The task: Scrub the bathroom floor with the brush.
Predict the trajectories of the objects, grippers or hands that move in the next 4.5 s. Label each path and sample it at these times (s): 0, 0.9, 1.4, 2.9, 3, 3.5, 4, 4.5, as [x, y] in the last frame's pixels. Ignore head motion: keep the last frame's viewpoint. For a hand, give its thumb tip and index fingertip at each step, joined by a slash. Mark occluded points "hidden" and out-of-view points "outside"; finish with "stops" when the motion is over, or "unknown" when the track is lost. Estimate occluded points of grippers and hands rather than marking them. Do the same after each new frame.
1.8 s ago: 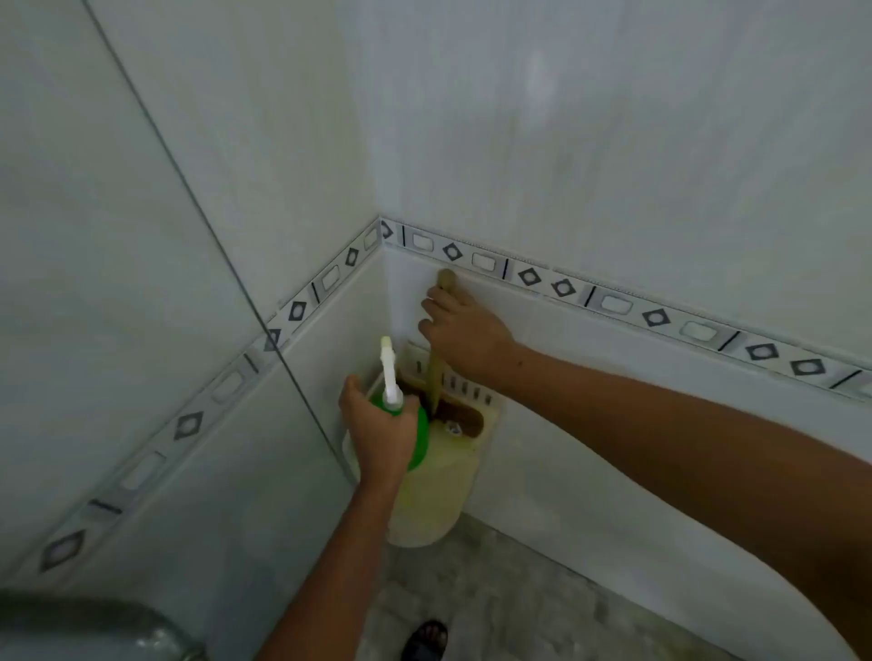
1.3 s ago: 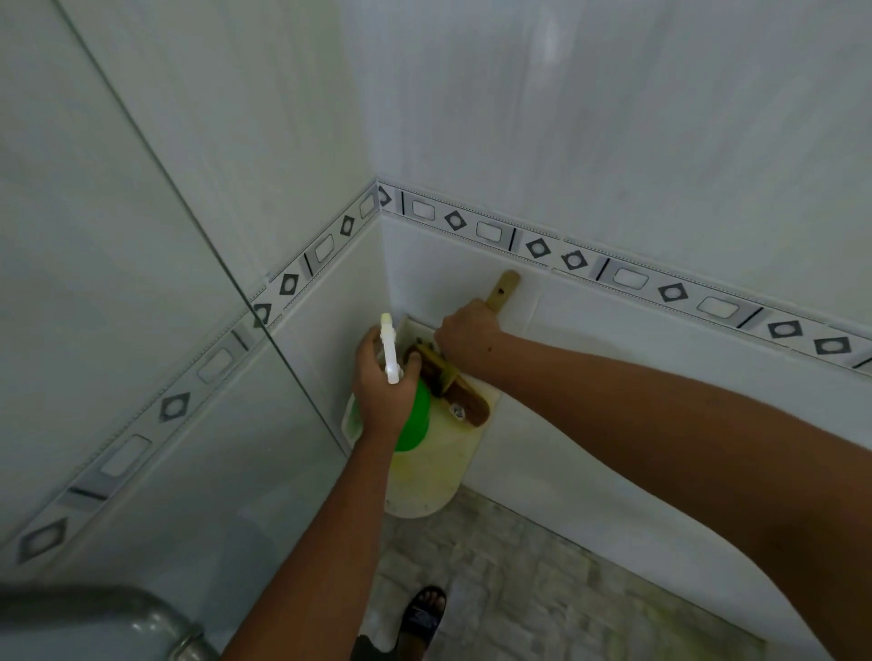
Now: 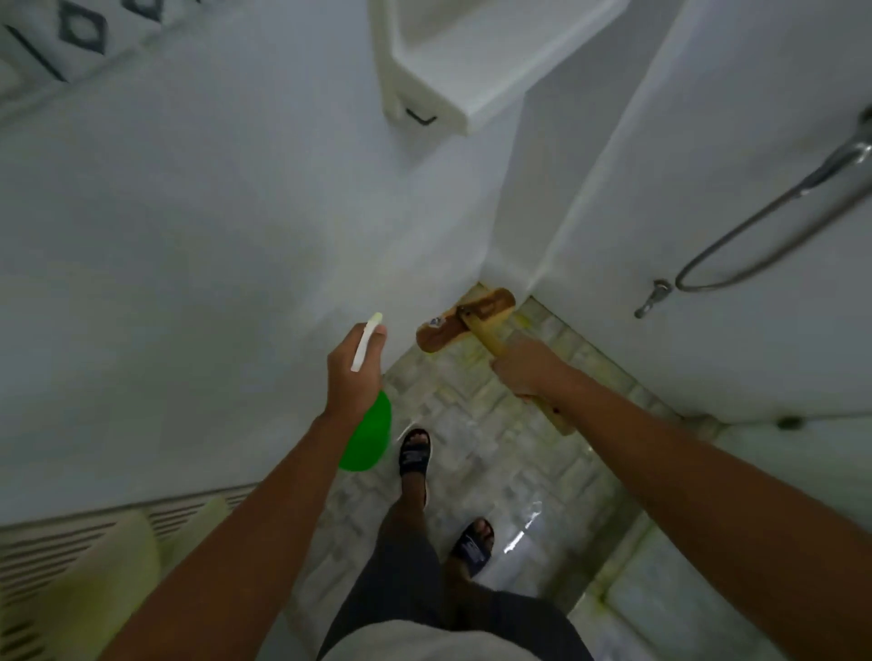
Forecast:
green spray bottle: [367, 420] [407, 397] [407, 396] [407, 396] [407, 394] [410, 381] stops
wooden-handled scrub brush: [485, 335] [476, 382] [472, 378] [471, 339] [470, 339] [472, 367] [466, 338] [493, 360]
left hand: [378, 330]/[383, 345] [429, 361]/[427, 368] [434, 358]/[423, 373] [432, 358]/[420, 368] [431, 357]/[420, 366] [435, 347]/[422, 353] stops
right hand: [501, 360]/[505, 378] [474, 393]/[478, 403] [473, 390]/[478, 398] [473, 350]/[473, 350] [473, 351]/[473, 350] [472, 374]/[480, 380] [473, 349]/[473, 344] [497, 367]/[507, 374]

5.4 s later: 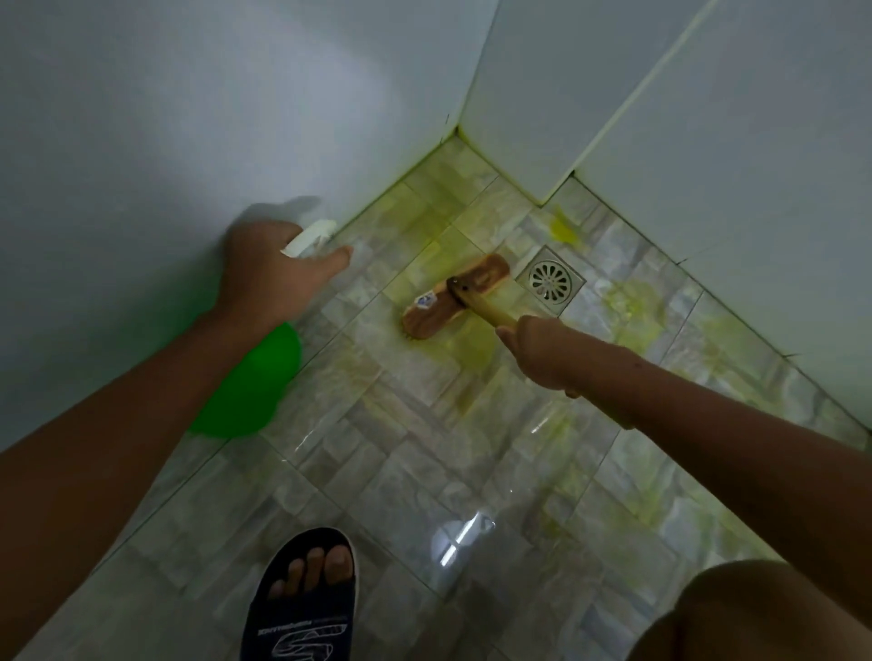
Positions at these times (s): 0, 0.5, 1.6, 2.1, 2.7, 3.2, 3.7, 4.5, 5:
green spray bottle: [255, 368] [254, 369] [247, 381] [211, 443] [217, 453] [224, 452] [316, 416] [322, 416] [323, 417]
wooden-handled scrub brush: [481, 307] [484, 204] [439, 203] [407, 228] [429, 269] [459, 359] [474, 497] [532, 387] [464, 452]
left hand: [348, 243]/[298, 275] [339, 240]/[291, 270] [350, 277]/[307, 293] [333, 353]/[275, 360] [342, 361]/[284, 367] [352, 366]/[299, 365] [444, 355]/[389, 353] [441, 344]/[401, 345] [448, 356]/[404, 349]
right hand: [500, 327]/[524, 344] [507, 223]/[516, 237] [449, 217]/[464, 231] [419, 246]/[440, 265] [453, 291]/[464, 306] [459, 385]/[460, 420] [455, 518]/[437, 552] [514, 397]/[501, 436] [447, 469]/[437, 510]

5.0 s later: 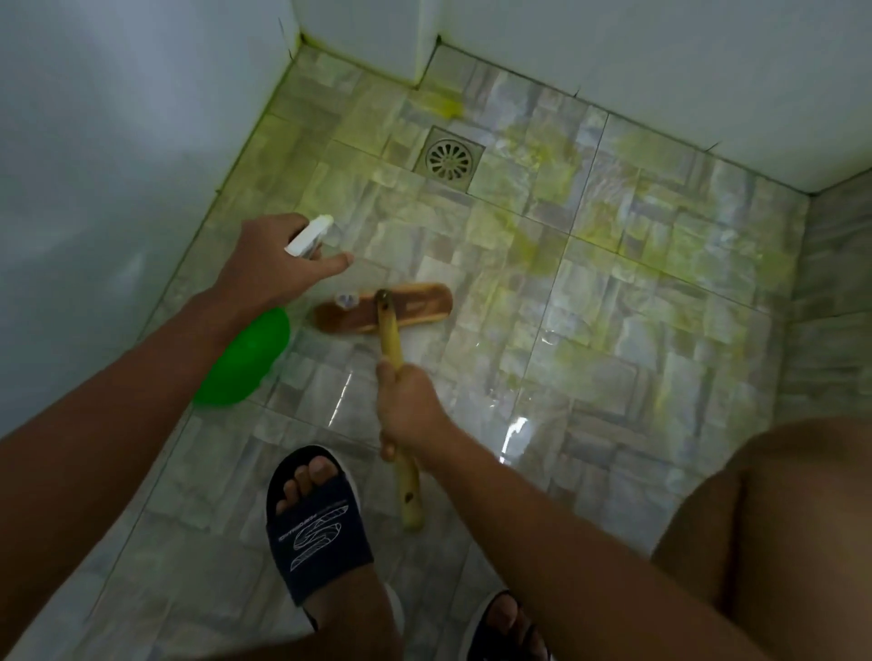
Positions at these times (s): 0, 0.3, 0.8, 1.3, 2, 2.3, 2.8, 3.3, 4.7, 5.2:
green spray bottle: [249, 346] [284, 342] [332, 322] [345, 308] [326, 309] [269, 340] [196, 379] [170, 374] [179, 323] [189, 316]
wooden-handled scrub brush: [390, 335] [467, 417] [521, 334] [520, 230] [511, 207] [489, 271] [400, 305] [356, 295] [303, 110] [307, 103]
left hand: [348, 257]/[302, 263] [389, 270]/[346, 272] [440, 244]/[386, 255] [443, 228]/[397, 230] [408, 212]/[367, 220] [341, 223]/[303, 248] [224, 239]/[201, 278] [186, 226]/[160, 269] [201, 179]/[172, 221] [223, 182]/[178, 212]
right hand: [382, 355]/[380, 389] [454, 441]/[440, 479] [514, 349]/[506, 386] [527, 240]/[534, 275] [515, 214]/[528, 252] [498, 280]/[519, 313] [411, 316]/[441, 348] [364, 303]/[400, 332] [316, 118]/[361, 141] [337, 103]/[348, 107]

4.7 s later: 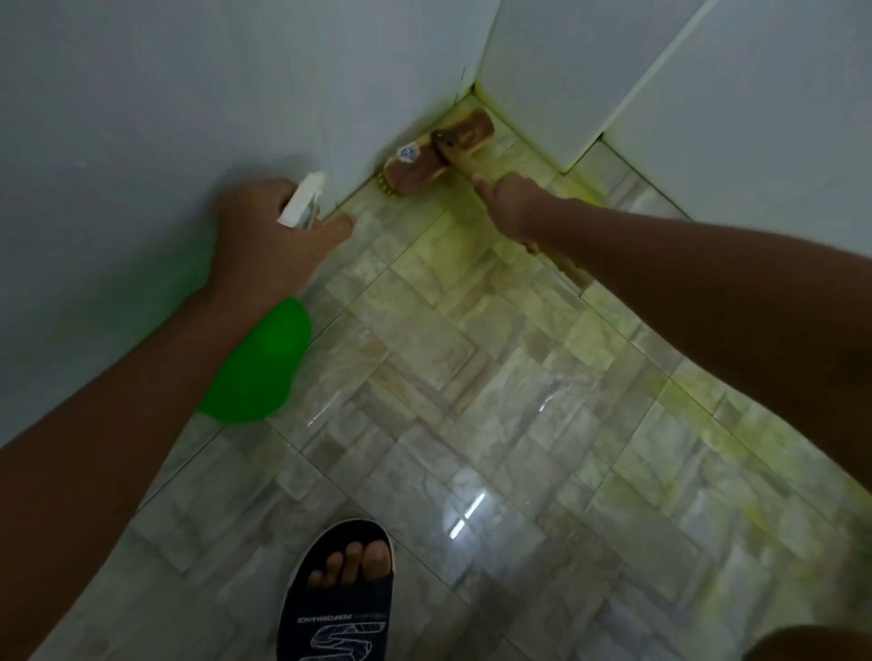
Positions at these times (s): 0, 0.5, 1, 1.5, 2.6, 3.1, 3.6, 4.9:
green spray bottle: [262, 352] [277, 349] [285, 349] [260, 396] [234, 393] [251, 339] [296, 323] [420, 261]
wooden-handled scrub brush: [461, 164] [467, 159] [543, 224] [469, 148] [445, 227] [384, 213] [490, 149] [687, 193]
left hand: [351, 212]/[298, 239] [368, 219]/[315, 239] [377, 226]/[331, 244] [381, 294]/[333, 305] [333, 251]/[283, 281] [342, 202]/[285, 231] [406, 215]/[347, 225] [542, 213]/[508, 202]
right hand: [471, 177]/[502, 212] [501, 172]/[502, 175] [568, 233]/[590, 254] [502, 163]/[490, 173] [466, 243]/[483, 274] [410, 219]/[458, 249] [505, 165]/[525, 196] [675, 219]/[669, 230]

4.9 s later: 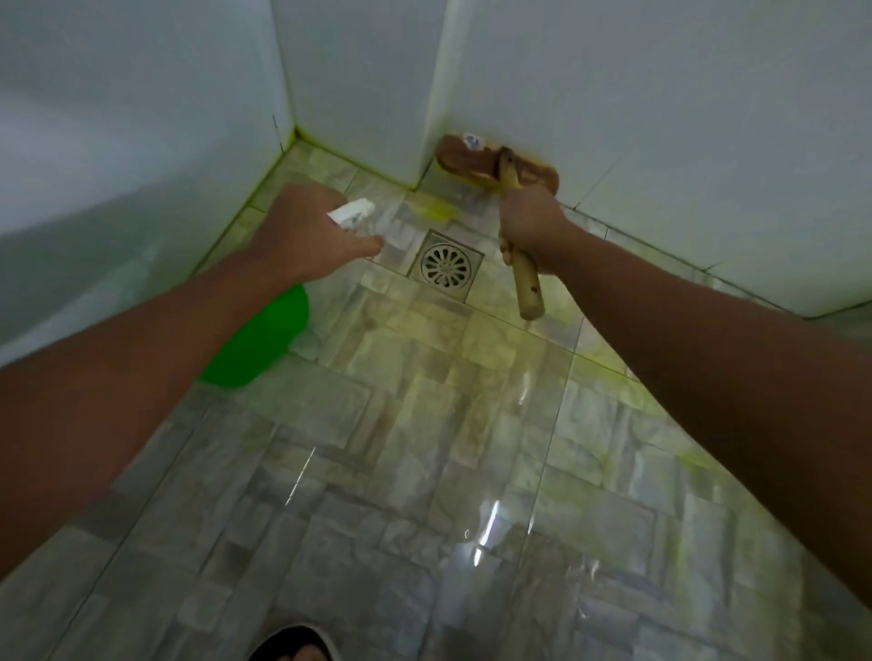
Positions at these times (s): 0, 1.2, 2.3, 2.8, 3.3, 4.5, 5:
green spray bottle: [264, 326] [253, 329] [217, 417] [212, 416] [196, 420] [60, 503] [115, 473]
wooden-handled scrub brush: [510, 181] [478, 223] [423, 472] [443, 396] [462, 321] [268, 308] [291, 181]
left hand: [381, 239]/[336, 240] [377, 251]/[315, 252] [355, 349]/[306, 341] [346, 339]/[299, 336] [330, 316]/[269, 330] [139, 317]/[86, 357] [209, 309]/[159, 335]
right hand: [512, 207]/[506, 220] [490, 258]/[490, 267] [410, 488]/[411, 518] unknown

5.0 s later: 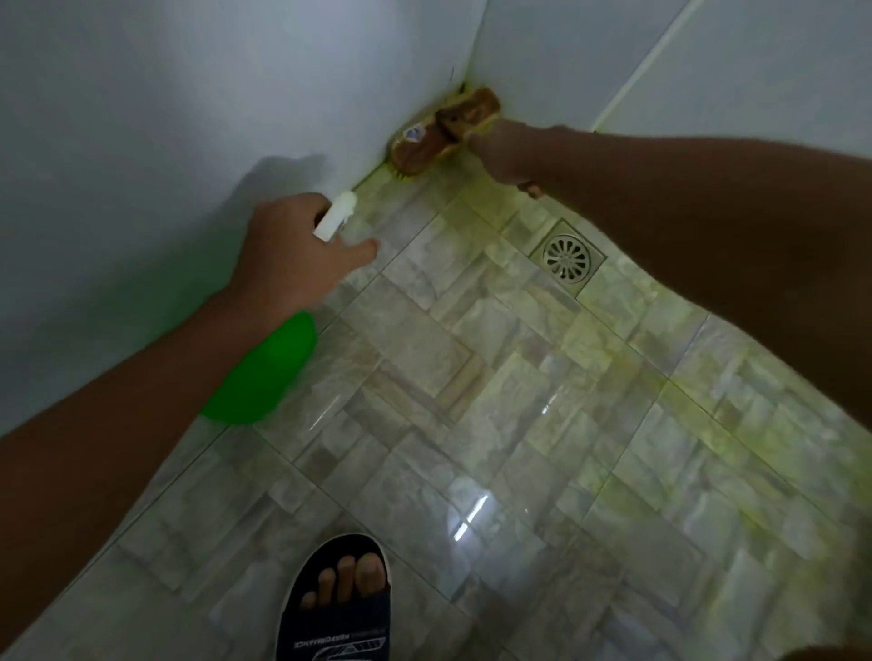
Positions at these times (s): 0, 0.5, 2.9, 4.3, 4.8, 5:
green spray bottle: [268, 356] [275, 337] [454, 359] [632, 598] [641, 557] [659, 553]
wooden-handled scrub brush: [461, 136] [501, 184] [670, 388] outside outside [784, 652]
left hand: [375, 237]/[328, 248] [381, 220]/[327, 232] [590, 316]/[536, 298] [750, 650]/[728, 617] [769, 574]/[731, 548] [778, 542]/[754, 525]
right hand: [481, 146]/[477, 145] [522, 183]/[524, 198] [652, 408]/[655, 421] outside outside outside

